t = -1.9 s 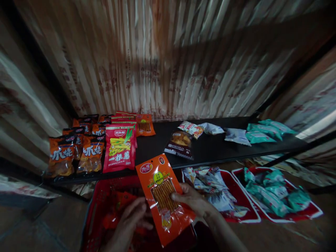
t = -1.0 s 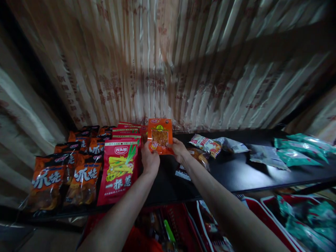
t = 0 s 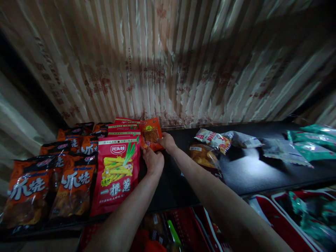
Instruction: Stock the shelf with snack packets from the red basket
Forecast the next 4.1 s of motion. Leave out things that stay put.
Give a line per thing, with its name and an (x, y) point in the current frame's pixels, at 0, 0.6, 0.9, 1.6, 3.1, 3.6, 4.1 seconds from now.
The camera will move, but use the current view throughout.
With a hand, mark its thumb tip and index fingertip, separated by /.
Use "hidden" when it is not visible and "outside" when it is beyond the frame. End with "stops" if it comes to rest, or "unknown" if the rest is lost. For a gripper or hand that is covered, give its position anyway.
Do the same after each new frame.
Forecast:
left hand: (157, 153)/(150, 146) (157, 154)/(151, 148) (159, 156)/(154, 149) (165, 209)/(177, 203) outside outside outside
right hand: (157, 140)/(157, 137) (158, 143)/(161, 137) (159, 144)/(158, 140) (170, 157)/(163, 150) outside outside outside

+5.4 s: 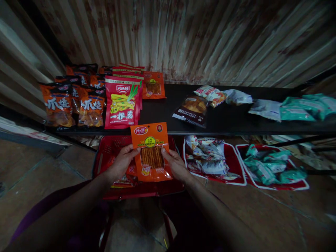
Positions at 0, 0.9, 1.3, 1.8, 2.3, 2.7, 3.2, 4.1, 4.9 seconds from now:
orange packet of spicy sticks: (152, 152) (151, 136) (152, 135) (151, 134) (156, 132) (158, 132) (158, 132) (159, 133) (161, 133)
left hand: (143, 149)/(144, 147) (141, 137)/(143, 134) (142, 143)/(144, 135) (145, 154)/(146, 138) (149, 153)/(150, 136) (152, 152)/(151, 135) (153, 150)/(152, 136) stops
right hand: (162, 149)/(154, 149) (163, 154)/(159, 148) (163, 155)/(161, 148) (162, 152)/(160, 146) (167, 147)/(162, 141) (170, 146)/(164, 141) (170, 147)/(166, 142) (171, 148)/(166, 144) (172, 148)/(167, 145)

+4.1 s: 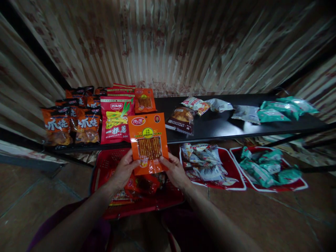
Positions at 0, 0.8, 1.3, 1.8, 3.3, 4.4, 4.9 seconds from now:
orange packet of spicy sticks: (149, 144) (151, 144) (148, 159) (138, 156) (155, 171) (153, 169) (152, 172)
left hand: (144, 161)/(143, 148) (145, 160)/(144, 149) (148, 163)/(134, 143) (137, 165)/(140, 162) (143, 161)/(145, 158) (144, 164)/(145, 159) (145, 166)/(146, 162)
right hand: (160, 158)/(157, 154) (162, 158)/(158, 154) (161, 177)/(154, 163) (149, 185)/(145, 165) (165, 158)/(162, 156) (164, 155)/(162, 152) (166, 149)/(165, 150)

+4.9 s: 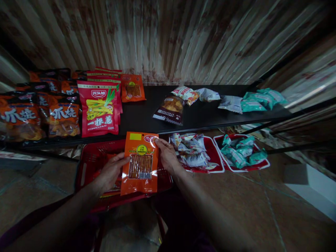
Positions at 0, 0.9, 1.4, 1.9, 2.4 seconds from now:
orange packet of spicy sticks: (141, 163) (139, 147) (141, 143) (139, 135) (139, 132)
left hand: (133, 158)/(134, 154) (129, 149)/(132, 142) (132, 157)/(135, 149) (131, 151)/(134, 144) (133, 149)/(134, 141)
right hand: (155, 140)/(154, 140) (151, 149)/(149, 145) (153, 144)/(152, 142) (153, 145)/(152, 140) (155, 142)/(153, 138)

